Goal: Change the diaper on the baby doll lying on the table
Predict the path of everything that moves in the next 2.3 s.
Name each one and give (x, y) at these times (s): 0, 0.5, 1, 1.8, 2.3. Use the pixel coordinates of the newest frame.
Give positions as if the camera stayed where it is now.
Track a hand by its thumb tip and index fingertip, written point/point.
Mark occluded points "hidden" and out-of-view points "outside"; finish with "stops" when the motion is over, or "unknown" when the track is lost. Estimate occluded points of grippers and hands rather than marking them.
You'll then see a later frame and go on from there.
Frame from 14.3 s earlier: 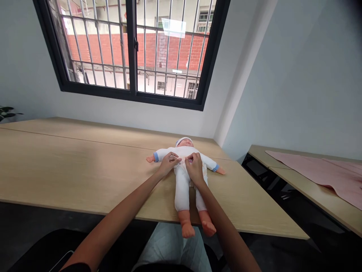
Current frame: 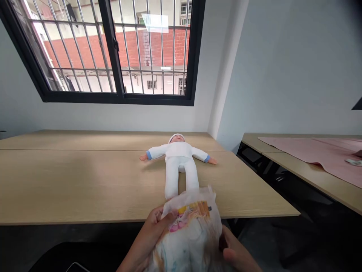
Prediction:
baby doll in white outfit: (180, 160) (180, 160) (180, 160) (176, 159) (174, 156)
white printed diaper: (187, 233) (183, 238) (199, 227) (235, 212) (253, 181)
left hand: (181, 209)/(187, 209) (181, 219)/(183, 205) (163, 193)/(167, 190) (165, 187)/(183, 189) (160, 166)/(183, 175)
right hand: (226, 253)/(199, 224) (197, 237)/(190, 217) (215, 211)/(213, 202) (242, 195)/(236, 186) (238, 183)/(237, 177)

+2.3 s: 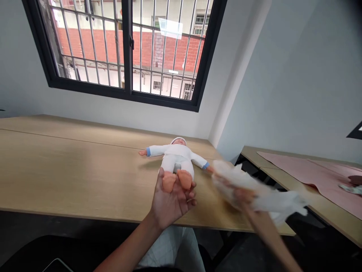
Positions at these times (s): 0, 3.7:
white printed diaper: (255, 195) (178, 192)
left hand: (164, 168)/(188, 180) (173, 208)/(190, 215)
right hand: (239, 195)/(238, 189) (196, 199)/(191, 198)

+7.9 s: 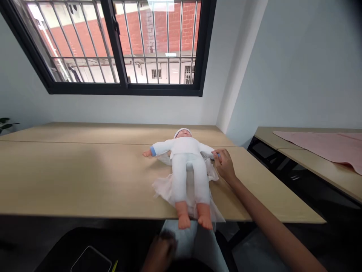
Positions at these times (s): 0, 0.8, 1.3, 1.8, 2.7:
right hand: (216, 154)/(213, 155) (218, 159)/(217, 161) (219, 160)/(217, 162) (219, 160)/(218, 163) (215, 185)/(203, 183)

